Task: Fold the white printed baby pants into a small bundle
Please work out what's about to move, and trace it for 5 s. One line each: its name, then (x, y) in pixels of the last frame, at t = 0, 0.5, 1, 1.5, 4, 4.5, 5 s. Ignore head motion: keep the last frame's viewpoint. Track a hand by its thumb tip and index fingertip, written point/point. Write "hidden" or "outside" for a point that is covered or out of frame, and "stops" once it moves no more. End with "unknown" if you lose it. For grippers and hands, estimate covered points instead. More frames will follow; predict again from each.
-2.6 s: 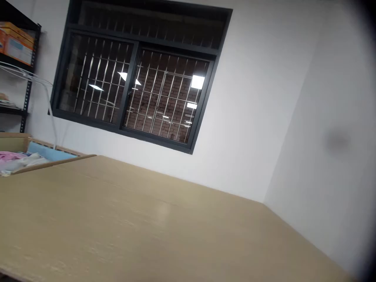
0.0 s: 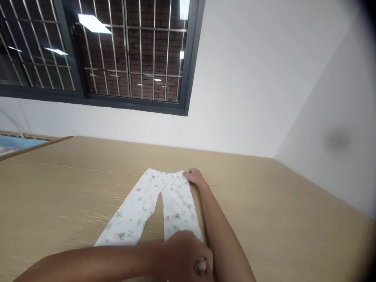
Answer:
white printed baby pants: (154, 210) (142, 206) (121, 229) (118, 226) (140, 207) stops
left hand: outside/(207, 277) (168, 234)/(161, 248) (76, 251)/(99, 239) (117, 198)/(111, 204) unknown
right hand: (185, 175)/(191, 176) (176, 164)/(181, 165) (144, 164)/(146, 168) (110, 254)/(116, 240) (131, 193)/(130, 182) (150, 171)/(152, 164) (157, 224)/(141, 224)

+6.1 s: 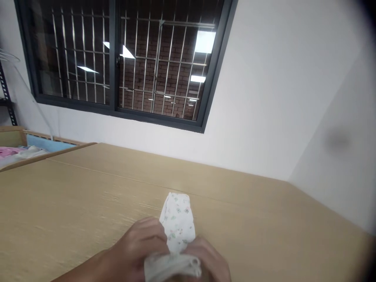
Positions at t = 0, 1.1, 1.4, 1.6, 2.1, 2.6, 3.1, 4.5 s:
white printed baby pants: (176, 235) (176, 220) (176, 219) (176, 219) (177, 219) (184, 218) (185, 218) (187, 215)
left hand: (163, 260)/(169, 258) (176, 212)/(176, 199) (173, 213)/(171, 198) (165, 210)/(165, 194) (160, 238)/(169, 228) (170, 207)/(174, 200) (176, 199)/(179, 196) (177, 210)/(171, 200)
right hand: (188, 264)/(182, 261) (177, 212)/(178, 199) (184, 219)/(185, 204) (187, 223)/(187, 204) (192, 241)/(188, 235) (198, 207)/(195, 200) (197, 204)/(193, 201) (207, 209)/(205, 200)

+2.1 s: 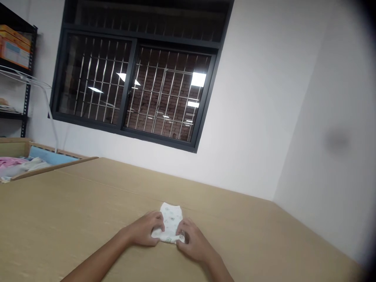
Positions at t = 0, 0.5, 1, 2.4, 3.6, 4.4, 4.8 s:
white printed baby pants: (170, 224) (176, 223) (177, 225) (178, 224) (175, 226) (174, 234) (174, 236)
left hand: (155, 240)/(164, 232) (165, 213)/(169, 208) (170, 208)/(172, 206) (171, 218)/(165, 211) (172, 236)/(175, 213) (167, 241)/(173, 218) (166, 242)/(172, 221)
right hand: (181, 241)/(178, 236) (188, 212)/(186, 209) (187, 212)/(184, 211) (195, 218)/(195, 212) (179, 233)/(177, 213) (176, 243)/(176, 223) (173, 245)/(178, 222)

